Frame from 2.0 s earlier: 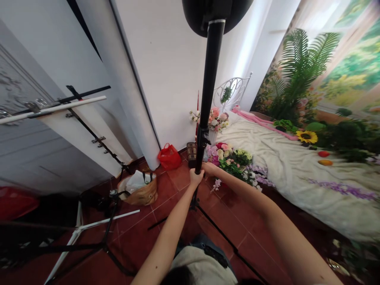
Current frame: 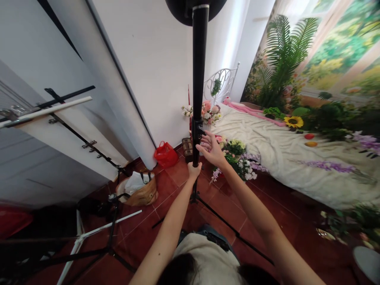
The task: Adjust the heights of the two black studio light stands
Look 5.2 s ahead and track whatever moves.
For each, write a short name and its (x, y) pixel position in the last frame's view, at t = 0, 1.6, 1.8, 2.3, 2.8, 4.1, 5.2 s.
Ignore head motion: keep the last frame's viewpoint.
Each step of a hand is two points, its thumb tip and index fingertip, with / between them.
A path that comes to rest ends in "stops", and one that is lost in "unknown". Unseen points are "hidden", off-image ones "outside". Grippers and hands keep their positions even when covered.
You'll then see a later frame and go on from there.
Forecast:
black light stand with round lamp head: (197, 131) (196, 152) stops
left hand: (201, 163)/(199, 166) (196, 176)/(195, 168) (196, 176)/(195, 169) (199, 174)/(196, 169) stops
right hand: (198, 147)/(201, 133) (191, 167)/(194, 164) (191, 167)/(194, 164) (198, 174)/(198, 166) (204, 166)/(203, 164) (200, 164)/(200, 165) (203, 167)/(200, 167)

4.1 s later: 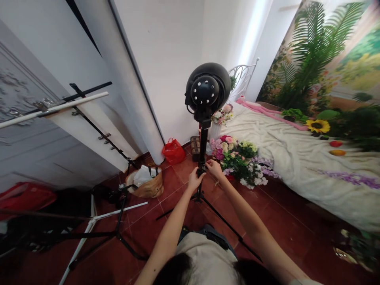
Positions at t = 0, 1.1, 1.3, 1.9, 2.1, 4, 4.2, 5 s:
black light stand with round lamp head: (202, 150) (203, 150) (203, 150) (203, 148) (202, 151) (198, 140) (198, 140) hidden
left hand: (205, 173)/(202, 168) (205, 174)/(202, 168) (205, 174)/(201, 168) (205, 174)/(202, 168) (205, 174)/(202, 169) (206, 195)/(205, 190) (238, 267)/(236, 267) outside

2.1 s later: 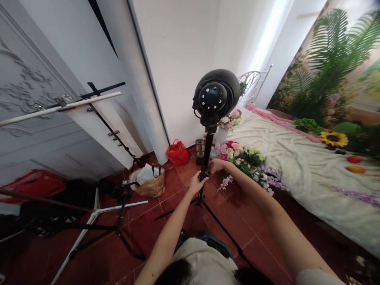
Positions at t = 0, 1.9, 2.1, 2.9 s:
black light stand with round lamp head: (207, 155) (203, 144) (203, 144) hidden
left hand: (208, 179)/(205, 173) (207, 200)/(206, 195) (236, 281)/(233, 279) outside

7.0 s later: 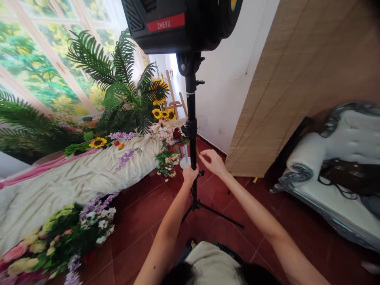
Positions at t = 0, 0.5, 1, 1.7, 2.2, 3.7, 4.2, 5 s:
black light stand with boxy ZHEYU LED light: (192, 129) (193, 130) (193, 129) (193, 129) (192, 129) hidden (192, 202) hidden
right hand: (202, 158)/(200, 156) (202, 172)/(204, 168) (203, 173)/(205, 176) stops

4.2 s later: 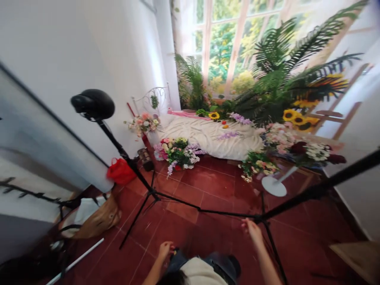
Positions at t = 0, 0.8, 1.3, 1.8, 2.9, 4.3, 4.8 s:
right hand: (248, 216)/(244, 222) (149, 213)/(151, 219) (135, 167)/(133, 163) (131, 161)/(130, 158) (131, 160)/(129, 158) (141, 174)/(139, 165) (119, 162)/(121, 157)

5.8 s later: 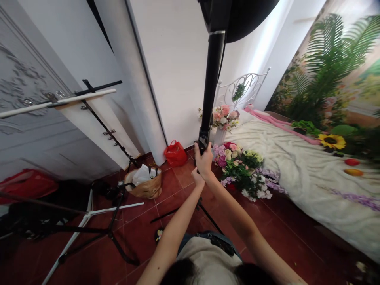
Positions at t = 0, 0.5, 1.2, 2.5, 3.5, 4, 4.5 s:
left hand: (203, 169)/(204, 169) (205, 168)/(205, 172) (205, 168)/(204, 172) (205, 168)/(205, 171) (206, 169)/(206, 172) (209, 173)/(207, 172) outside
right hand: (196, 147)/(200, 145) (206, 155)/(205, 148) (206, 170)/(206, 169) (211, 177)/(207, 171) unknown

